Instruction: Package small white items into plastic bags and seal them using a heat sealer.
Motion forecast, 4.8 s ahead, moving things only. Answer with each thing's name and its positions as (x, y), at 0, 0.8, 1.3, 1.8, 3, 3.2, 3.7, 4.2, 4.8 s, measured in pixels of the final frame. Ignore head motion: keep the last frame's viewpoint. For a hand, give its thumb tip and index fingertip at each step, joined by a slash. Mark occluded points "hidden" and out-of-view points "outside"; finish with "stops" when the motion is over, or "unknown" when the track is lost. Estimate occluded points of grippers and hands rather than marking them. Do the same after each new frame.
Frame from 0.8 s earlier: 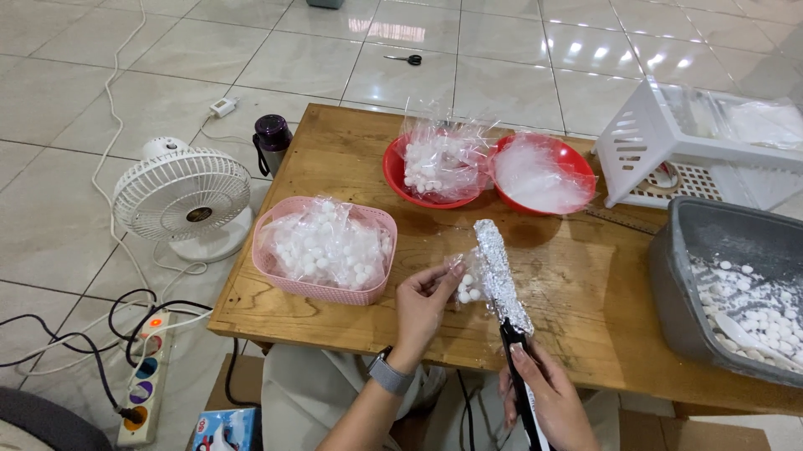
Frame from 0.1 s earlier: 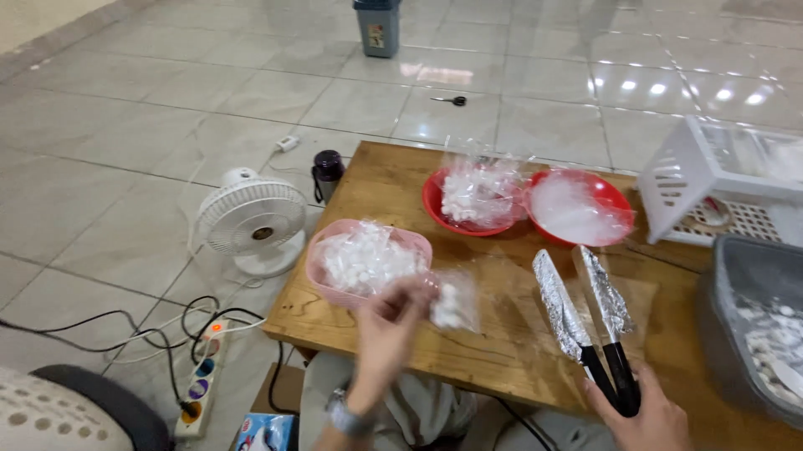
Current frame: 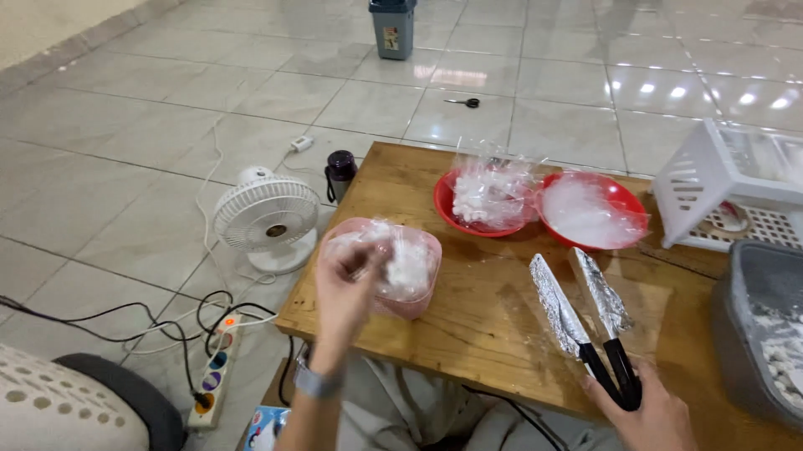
foil-wrapped heat sealer: (593, 338) (596, 329) (592, 321) (595, 323) (623, 335) stops
small plastic bag of white pieces: hidden hidden hidden (507, 185) (558, 330) (540, 354) (573, 372) (548, 360) (547, 347)
left hand: (389, 246)/(393, 255) (430, 207)/(427, 195) (493, 201)/(492, 211) (525, 170)/(513, 171) (563, 308)/(553, 325) (539, 302)/(546, 301) (586, 401)/(575, 374) (566, 384)/(570, 359) (540, 347)/(559, 354)
right hand: (587, 383)/(618, 364) (586, 359)/(616, 351) (580, 353)/(617, 326) (580, 355)/(615, 328) (565, 348)/(564, 348) (577, 346)/(569, 340) (564, 344)/(576, 342) (557, 348)/(561, 341) (556, 341)/(576, 285)

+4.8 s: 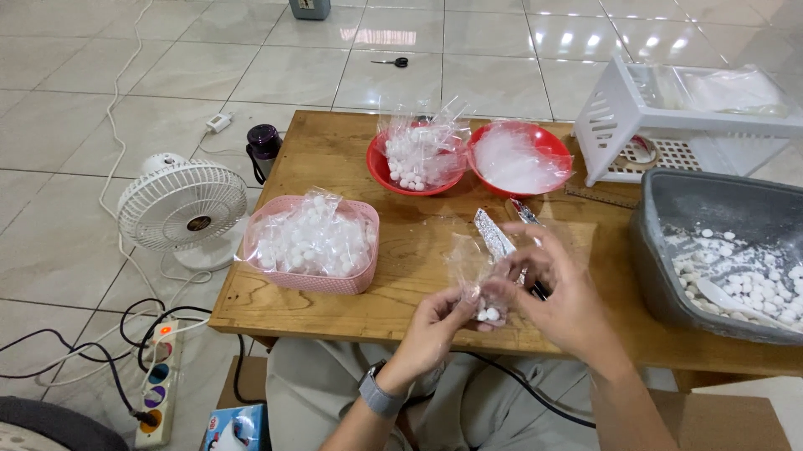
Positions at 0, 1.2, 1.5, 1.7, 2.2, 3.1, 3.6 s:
foil-wrapped heat sealer: (536, 276) (536, 276) (536, 276) (540, 269) (554, 305) (517, 316) (504, 316)
small plastic bag of white pieces: (483, 294) (483, 303) (473, 298) (457, 289) (451, 274) (470, 272) (468, 278)
left hand: (477, 296)/(496, 299) (443, 283)/(465, 283) (474, 303)/(472, 286) (457, 295)/(453, 285) (450, 271)/(439, 289) (461, 271)/(451, 272) (462, 272)/(460, 271)
right hand: (489, 287)/(503, 230) (508, 306)/(498, 296) (525, 315)/(515, 290) (532, 309)/(580, 273) (565, 342)/(555, 326) (524, 342)/(514, 363) (512, 343)/(493, 346)

